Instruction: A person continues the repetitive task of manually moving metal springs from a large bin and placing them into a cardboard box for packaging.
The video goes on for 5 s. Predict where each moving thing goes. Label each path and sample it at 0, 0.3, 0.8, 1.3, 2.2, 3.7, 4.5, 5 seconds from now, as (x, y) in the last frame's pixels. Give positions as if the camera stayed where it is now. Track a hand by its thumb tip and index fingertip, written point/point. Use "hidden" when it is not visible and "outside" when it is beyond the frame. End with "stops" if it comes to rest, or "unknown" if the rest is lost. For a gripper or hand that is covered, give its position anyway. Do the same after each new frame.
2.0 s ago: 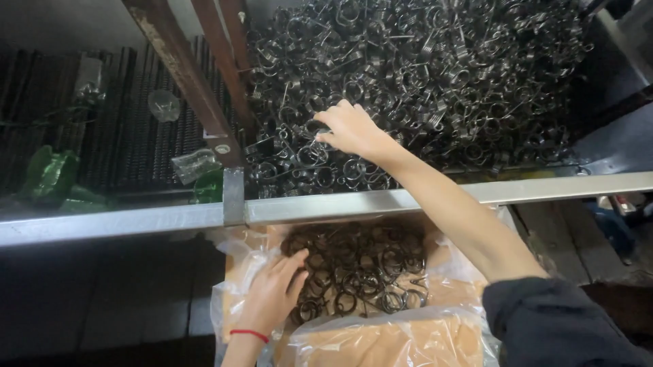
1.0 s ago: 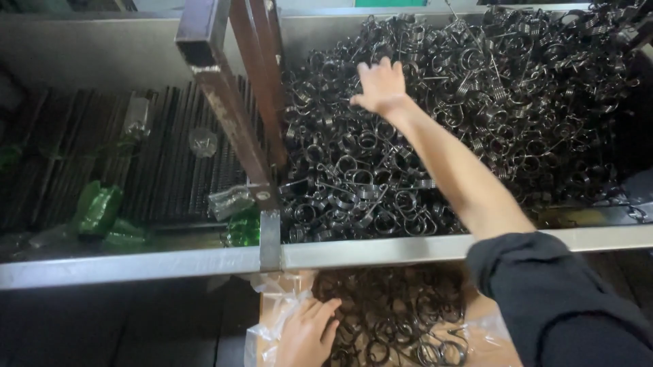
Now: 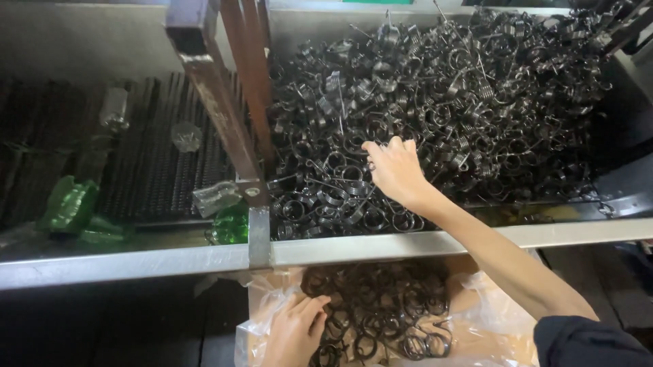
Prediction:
metal torsion spring: (373, 163) (396, 165) (408, 166) (363, 121) (355, 150) (444, 312) (408, 316) hidden
left hand: (320, 314)/(328, 300) (324, 314)/(331, 300) (327, 313)/(332, 298) (327, 311)/(331, 296) (324, 313)/(328, 300) (369, 337)/(359, 313) (362, 333)/(348, 313) (331, 310)/(326, 290)
right hand: (378, 162)/(367, 146) (419, 182)/(407, 170) (401, 171)/(403, 172) (358, 133)/(358, 107) (352, 156)/(356, 147) (439, 322)/(438, 306) (406, 328)/(405, 308) (391, 268)/(383, 253)

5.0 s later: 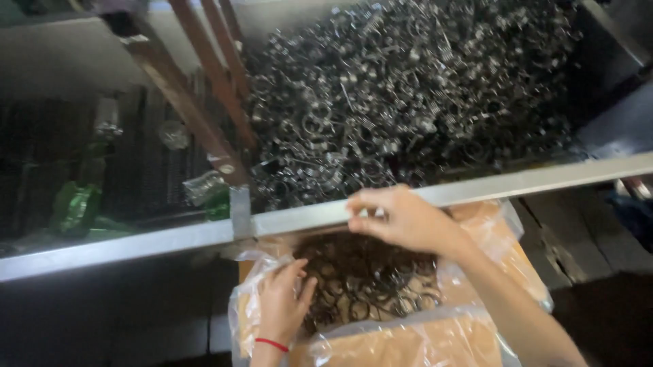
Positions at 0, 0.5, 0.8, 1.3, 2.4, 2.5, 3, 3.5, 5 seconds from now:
metal torsion spring: hidden hidden hidden (337, 97) (308, 136) (306, 98) (398, 261) (389, 248) hidden
left hand: (312, 280)/(307, 262) (310, 279)/(304, 251) (305, 280)/(306, 255) (303, 279)/(303, 255) (304, 277)/(305, 256) (305, 279)/(305, 257) (309, 278)/(308, 255) (307, 274)/(307, 253) (300, 277)/(304, 259)
right hand: (350, 228)/(345, 217) (321, 161)/(330, 141) (331, 138)/(332, 135) (346, 109)/(337, 102) (313, 155)/(320, 151) (311, 116)/(324, 122) (400, 290)/(404, 287) (388, 256)/(391, 248) (305, 154)/(318, 167)

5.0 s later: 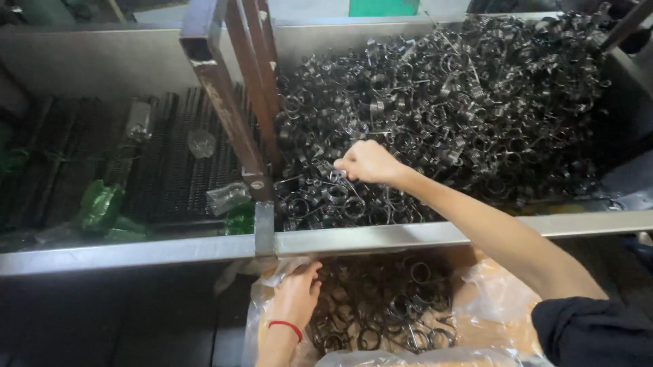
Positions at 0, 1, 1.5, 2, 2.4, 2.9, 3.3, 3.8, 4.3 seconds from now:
tangled pair of metal springs: hidden (351, 139) (391, 47) (433, 103) (432, 249) (431, 313) (420, 311) hidden hidden
left hand: (315, 284)/(320, 266) (317, 284)/(321, 268) (316, 284)/(321, 269) (320, 286)/(321, 269) (389, 288)/(393, 269) (420, 330)/(406, 322) (389, 325)/(389, 319) (383, 310)/(382, 301) (336, 294)/(334, 287)
right hand: (334, 163)/(344, 177) (344, 139)/(351, 141) (388, 51)/(401, 76) (430, 106)/(423, 121) (472, 248)/(461, 239) (446, 308)/(460, 318) (440, 311)/(445, 304) (428, 314)/(442, 300) (367, 212)/(380, 217)

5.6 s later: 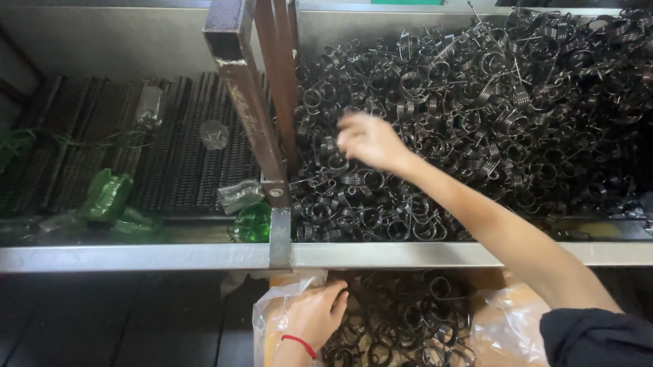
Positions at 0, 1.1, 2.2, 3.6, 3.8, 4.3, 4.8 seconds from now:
tangled metal torsion springs: hidden (343, 205) (428, 180) (412, 293) (406, 305) (383, 312) (385, 316)
left hand: (344, 295)/(345, 286) (343, 296)/(345, 289) (343, 291)/(343, 285) (395, 319)/(397, 305) (376, 320)/(381, 312) (353, 329)/(355, 325) (364, 320)/(361, 312)
right hand: (343, 144)/(337, 123) (359, 206)/(355, 205) (446, 162)/(443, 170) (440, 272)/(432, 270) (437, 296)/(433, 303) (408, 354)/(409, 323) (410, 337)/(418, 331)

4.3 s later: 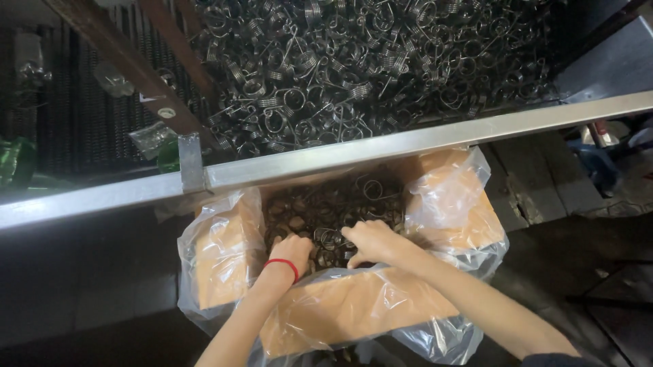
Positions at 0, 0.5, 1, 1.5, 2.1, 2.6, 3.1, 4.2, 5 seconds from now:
metal torsion spring: hidden hidden hidden hidden hidden hidden (241, 108) (323, 173) (404, 248)
left hand: (305, 260)/(308, 257) (308, 249)/(306, 243) (288, 235)/(281, 231) (284, 231)/(279, 230) (285, 231)/(282, 231) (288, 228)/(286, 230) (284, 227)/(283, 229) (289, 234)/(289, 230) (293, 234)/(289, 230)
right hand: (349, 269)/(351, 244) (352, 255)/(359, 248) (262, 123)/(259, 104) (278, 126)/(285, 117) (261, 120)/(272, 117) (240, 151)/(259, 153) (239, 103)/(250, 97) (330, 169)/(332, 189) (405, 266)/(413, 264)

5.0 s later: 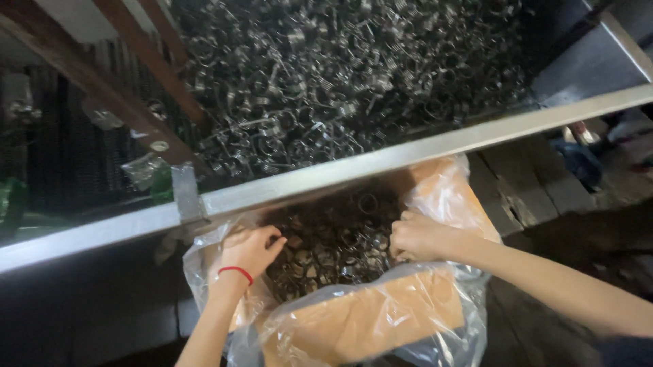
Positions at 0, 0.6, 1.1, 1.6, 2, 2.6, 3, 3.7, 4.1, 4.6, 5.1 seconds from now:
tangled pair of metal springs: hidden hidden (276, 127) (274, 116) (339, 79) (370, 22) (314, 35) (312, 37) (321, 93) (334, 226) (328, 236)
left hand: (283, 239)/(280, 236) (279, 242)/(272, 246) (274, 240)/(268, 246) (277, 237)/(274, 241) (278, 236)/(275, 238) (278, 235)/(276, 238) (278, 230)/(275, 233) (282, 231)/(280, 227) (263, 172)/(253, 151) (294, 224)/(300, 221) (298, 241)/(291, 225)
right hand: (396, 262)/(403, 260) (252, 149)/(275, 133) (300, 132)/(301, 135) (261, 107)/(300, 126) (341, 53)/(397, 65) outside/(384, 12) outside/(337, 33) outside/(323, 21) (338, 31)/(338, 83) (357, 238)/(354, 227) (356, 250)/(358, 244)

